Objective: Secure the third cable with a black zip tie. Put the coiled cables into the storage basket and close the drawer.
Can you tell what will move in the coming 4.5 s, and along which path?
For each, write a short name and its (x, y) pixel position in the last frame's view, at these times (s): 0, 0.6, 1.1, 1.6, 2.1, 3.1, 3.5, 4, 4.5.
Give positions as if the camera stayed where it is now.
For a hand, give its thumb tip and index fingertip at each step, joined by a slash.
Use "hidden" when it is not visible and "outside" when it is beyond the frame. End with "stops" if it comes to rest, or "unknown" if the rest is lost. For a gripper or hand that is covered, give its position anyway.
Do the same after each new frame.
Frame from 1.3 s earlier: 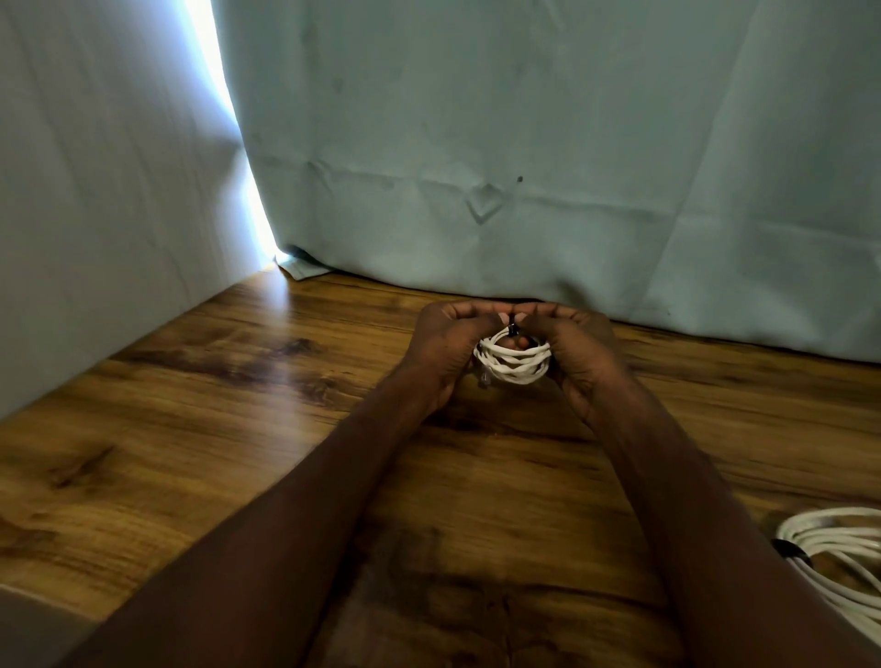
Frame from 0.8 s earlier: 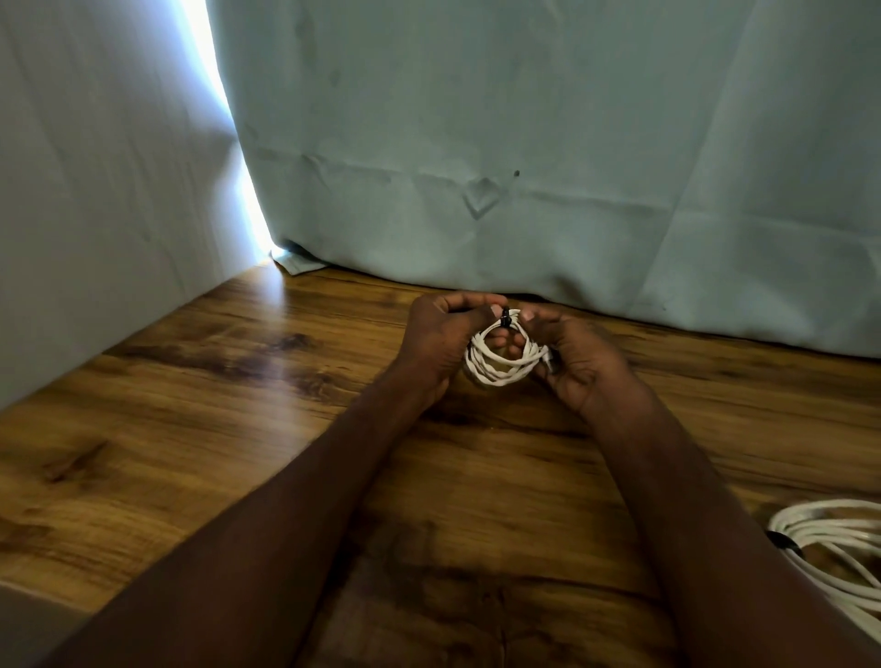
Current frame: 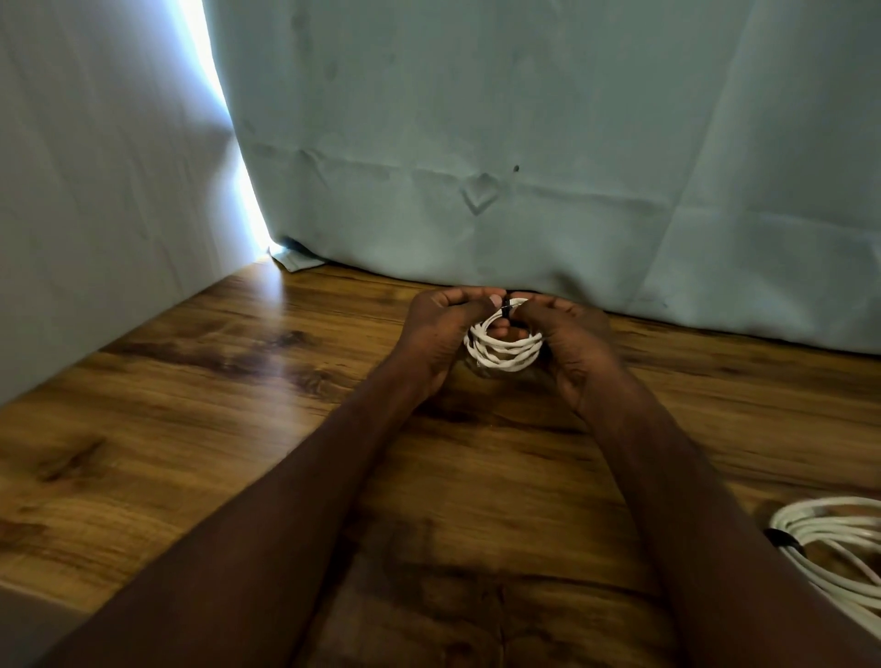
coiled white cable with black tie: (502, 339) (502, 336) (504, 329) (505, 324) (679, 394) (677, 518) (697, 513) hidden outside
larger coiled white cable with black tie: (831, 552) (831, 552) (831, 552) (831, 552) (831, 552) (782, 529) outside hidden hidden
left hand: (496, 306)/(501, 301) (491, 305)/(493, 293) (492, 307)/(501, 309) (505, 295)/(510, 288) (626, 378)/(629, 371) (634, 503)/(637, 464) (650, 505)/(639, 456) unknown
right hand: (510, 317)/(506, 309) (519, 305)/(505, 300) (532, 314)/(527, 297) (536, 317)/(533, 305) (701, 445)/(680, 402) (757, 468)/(743, 460) outside unknown

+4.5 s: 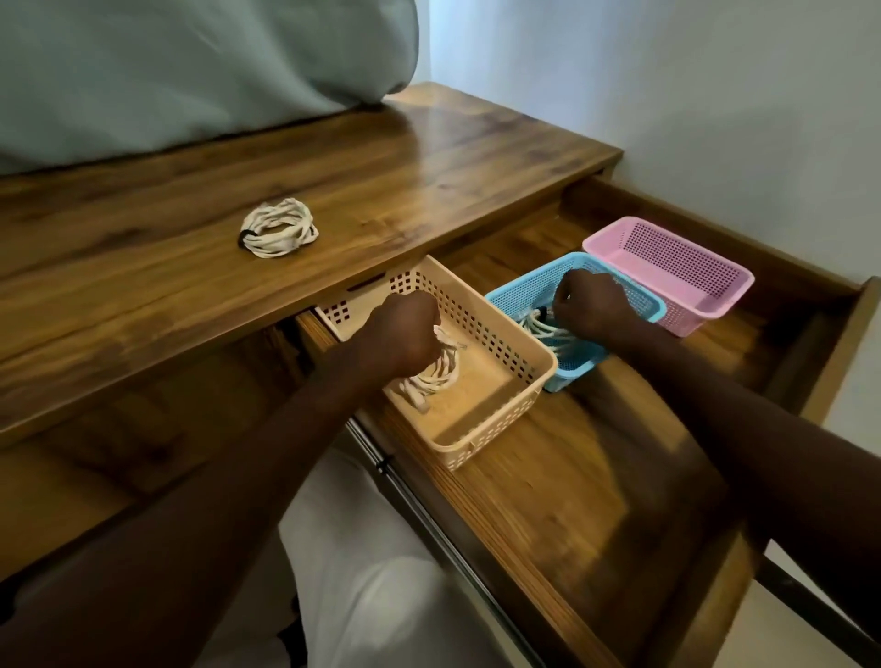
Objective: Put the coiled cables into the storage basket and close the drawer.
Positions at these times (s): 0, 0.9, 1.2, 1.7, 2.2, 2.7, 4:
coiled white cable with black tie: (428, 366) (411, 351) (411, 351) (411, 351) (411, 351) (411, 351) hidden
small coiled white cable with black tie: (278, 227) (273, 225) (392, 198) (702, 242) (710, 256) (710, 256) hidden
wooden desk drawer: (592, 413) (592, 413) (592, 413) (592, 413) (592, 413) (539, 372) (462, 275)
left hand: (431, 343)/(434, 318) (235, 256)/(201, 255) (371, 254)/(360, 229) (626, 298)/(600, 278) (756, 386)/(677, 311) (722, 444)/(666, 297) (437, 252)/(418, 227)
right hand: (557, 305)/(562, 308) (283, 218)/(303, 206) (409, 196)/(422, 204) (707, 244)/(717, 251) (706, 222)/(704, 231) (767, 239)/(740, 245) (468, 253)/(473, 221)

